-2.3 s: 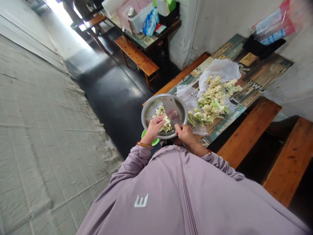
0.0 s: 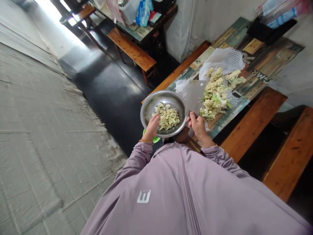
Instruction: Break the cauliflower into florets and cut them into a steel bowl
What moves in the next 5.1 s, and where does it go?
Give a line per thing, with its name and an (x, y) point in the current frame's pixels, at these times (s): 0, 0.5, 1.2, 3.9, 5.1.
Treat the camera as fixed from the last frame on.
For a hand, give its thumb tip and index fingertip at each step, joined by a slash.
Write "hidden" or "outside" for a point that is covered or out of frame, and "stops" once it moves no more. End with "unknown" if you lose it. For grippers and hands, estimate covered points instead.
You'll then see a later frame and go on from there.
steel cleaver: (195, 100) (230, 106) (241, 107) (150, 140) (174, 104)
cauliflower floret with green stem: hidden (196, 113) (204, 109) (140, 143) (159, 122)
left hand: (160, 116)/(160, 115) (193, 113)/(194, 113) (205, 114)/(204, 114) (143, 144)/(142, 144) (161, 124)/(160, 116)
right hand: (191, 112)/(188, 121) (218, 116)/(211, 124) (229, 116)/(220, 124) (154, 144)/(155, 144) (166, 123)/(168, 121)

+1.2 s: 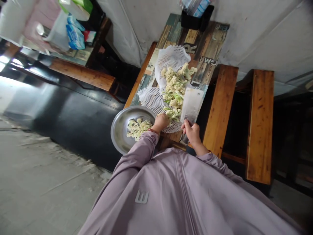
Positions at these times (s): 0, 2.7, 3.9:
steel cleaver: (191, 107) (137, 162) (127, 133)
cauliflower floret with green stem: (169, 116) (126, 173) (122, 155)
left hand: (171, 121)/(170, 121) (130, 173)/(129, 173) (123, 159)/(122, 148)
right hand: (185, 120)/(183, 129) (141, 165)/(143, 164) (128, 155)/(131, 151)

